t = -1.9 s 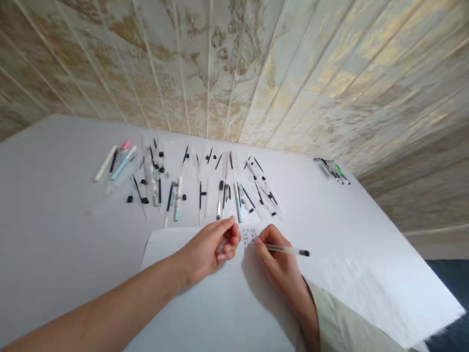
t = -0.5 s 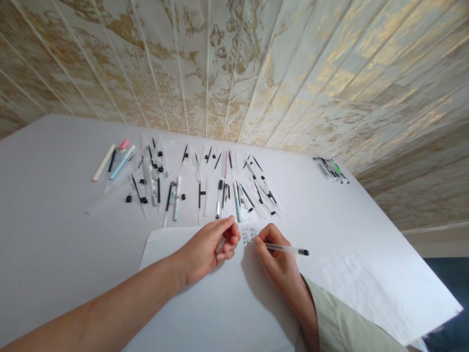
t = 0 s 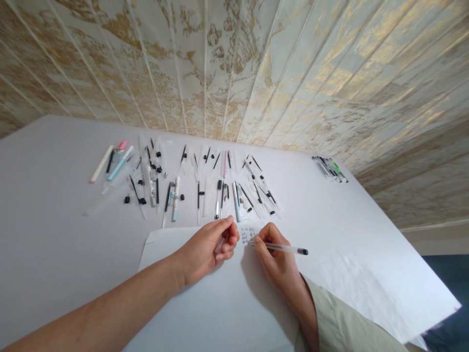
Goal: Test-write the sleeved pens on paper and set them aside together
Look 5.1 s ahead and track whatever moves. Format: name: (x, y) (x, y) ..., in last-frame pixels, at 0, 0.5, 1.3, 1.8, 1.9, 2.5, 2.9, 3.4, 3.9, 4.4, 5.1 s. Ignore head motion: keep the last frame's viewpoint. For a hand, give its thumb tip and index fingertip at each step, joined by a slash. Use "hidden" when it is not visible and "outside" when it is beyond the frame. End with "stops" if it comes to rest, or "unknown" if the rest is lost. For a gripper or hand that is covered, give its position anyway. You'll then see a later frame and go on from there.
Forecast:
clear pen with black end: (278, 247) (281, 246) (266, 263) (257, 269) (258, 269) (262, 265) (276, 262) (278, 265) (304, 265) (278, 266) (275, 264)
clear pen cap: (220, 245) (220, 245) (224, 245) (228, 253) (231, 255) (230, 293) stops
left hand: (235, 217)/(235, 235) (235, 218)/(235, 235) (229, 210)/(247, 220) (238, 215)/(254, 227) (240, 218)/(256, 229) (246, 224)/(262, 232) (249, 235)/(253, 244) (252, 241)/(250, 247) (245, 230)/(241, 233) (241, 226)/(239, 227) (240, 227)/(238, 227)
right hand: (256, 238)/(262, 247) (257, 237)/(264, 246) (251, 240)/(240, 233) (243, 244)/(235, 249) (243, 246)/(238, 251) (246, 249)/(246, 253) (255, 240)/(253, 244) (251, 243)/(253, 247) (287, 240)/(258, 230) (259, 250)/(257, 249) (256, 248)/(253, 246)

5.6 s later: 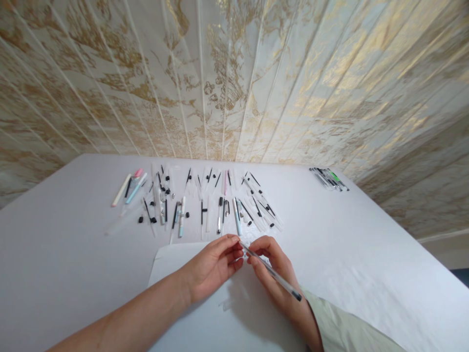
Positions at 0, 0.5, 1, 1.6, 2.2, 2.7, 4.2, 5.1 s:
clear pen with black end: (270, 271) (271, 269) (272, 269) (285, 255) (284, 251) (275, 238) (272, 243) (271, 242)
clear pen cap: (229, 304) (229, 304) (229, 304) (229, 304) (234, 269) (237, 243) (243, 253) (245, 249)
left hand: (239, 240)/(239, 240) (239, 239)/(237, 240) (241, 240)/(236, 243) (241, 236)/(242, 248) (236, 288)/(237, 289) (241, 246)/(242, 247) (248, 248)/(247, 260) (246, 247)/(247, 256)
right hand: (253, 257)/(251, 256) (254, 256)/(251, 254) (254, 254)/(252, 254) (267, 240)/(265, 242) (267, 239)/(265, 239) (271, 234)/(265, 237) (269, 233)/(265, 242) (265, 234)/(261, 242)

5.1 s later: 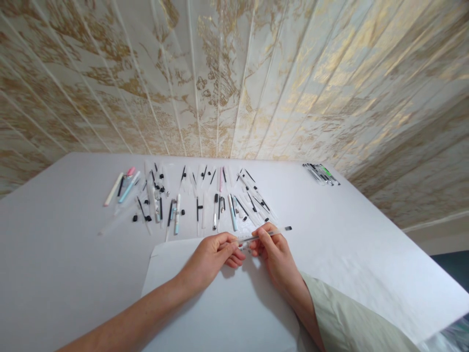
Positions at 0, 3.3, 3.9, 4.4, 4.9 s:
left hand: (239, 242)/(240, 250) (247, 252)/(245, 264) (245, 255)/(244, 265) (244, 238)/(242, 248) (220, 214)/(226, 219)
right hand: (257, 228)/(254, 237) (287, 175)/(286, 177) (259, 187)/(259, 186) (262, 182)/(260, 183) (242, 200)/(241, 202)

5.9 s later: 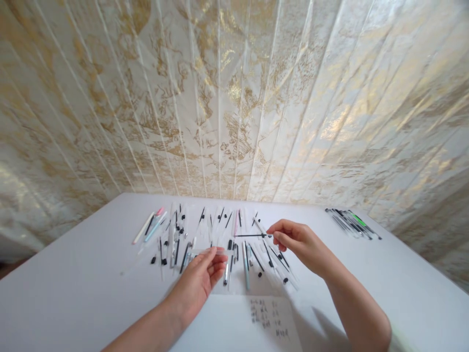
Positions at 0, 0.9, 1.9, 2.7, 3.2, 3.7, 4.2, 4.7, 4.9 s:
clear pen barrel: (207, 253) (213, 246) (220, 257) (214, 258) (214, 261) (220, 266) (227, 280) (232, 283) (232, 283)
black ink refill: (255, 236) (243, 244) (223, 257) (216, 257) (216, 261) (221, 266) hidden hidden hidden
left hand: (217, 250)/(221, 250) (215, 245)/(220, 242) (228, 253)/(233, 253) (224, 253)/(234, 252) (224, 254)/(234, 255) (230, 261)/(239, 263) (238, 274)/(244, 278) (244, 281)/(250, 286) (245, 282)/(251, 287)
right hand: (275, 233)/(269, 235) (261, 242)/(261, 245) (247, 254)/(248, 254) (246, 251)/(252, 263) (241, 260)/(249, 271) (246, 265)/(249, 270) (273, 234)/(273, 237) (269, 225)/(264, 222) (268, 226)/(265, 223)

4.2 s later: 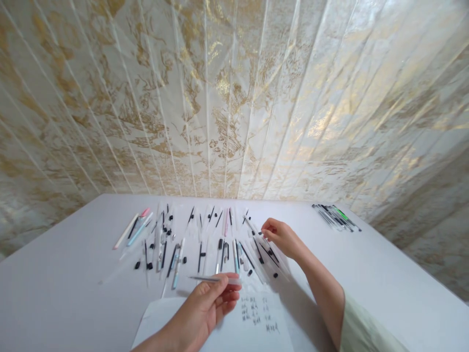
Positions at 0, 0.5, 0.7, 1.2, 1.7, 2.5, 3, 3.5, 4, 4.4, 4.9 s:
clear pen barrel: (216, 281) (221, 284) (222, 284) (223, 283) (203, 258) (194, 252) stops
black pen end plug: (248, 217) (248, 217) (248, 217) (249, 217) (238, 224) (222, 245) (221, 245) (221, 248) stops
left hand: (228, 274)/(235, 277) (234, 281)/(240, 285) (235, 281)/(241, 286) (236, 280)/(242, 285) (214, 254)/(221, 252) (206, 245)/(213, 243) (207, 245)/(215, 242) (208, 246)/(217, 244) stops
right hand: (263, 232)/(263, 234) (259, 223)/(255, 220) (258, 224)/(256, 221) (253, 221)/(248, 219) (239, 225)/(240, 224) (222, 247)/(225, 244) (221, 245)/(222, 246) (223, 246)/(226, 256) (223, 246)/(230, 261) (222, 246)/(229, 260) (222, 250)/(227, 261)

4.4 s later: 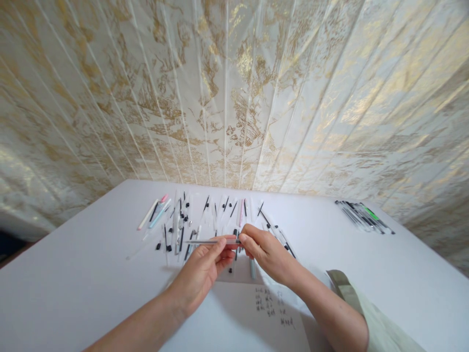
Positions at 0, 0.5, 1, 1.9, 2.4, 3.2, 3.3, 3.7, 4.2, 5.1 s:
clear pen barrel: (212, 242) (211, 241) (212, 242) (213, 242) (211, 241) (208, 242) (209, 242) (208, 240) (220, 245) (235, 259)
black pen end plug: (240, 242) (238, 241) (238, 242) (237, 243) (237, 243) (236, 246) (236, 246) (234, 246) (239, 264) (237, 292)
left hand: (226, 237)/(236, 237) (225, 237)/(233, 238) (225, 237)/(234, 238) (226, 237)/(235, 240) (225, 238)/(234, 240) (228, 242)/(235, 241) (227, 241)/(235, 240) (227, 240)/(235, 241) (231, 244)/(238, 257) (242, 258)/(242, 285)
right hand: (239, 236)/(246, 251) (238, 241)/(243, 252) (239, 238)/(247, 252) (239, 242)/(246, 250) (239, 246)/(246, 253) (236, 245)/(244, 254) (235, 245)/(244, 254) (234, 245)/(242, 256) (243, 234)/(239, 237) (241, 248)/(226, 241)

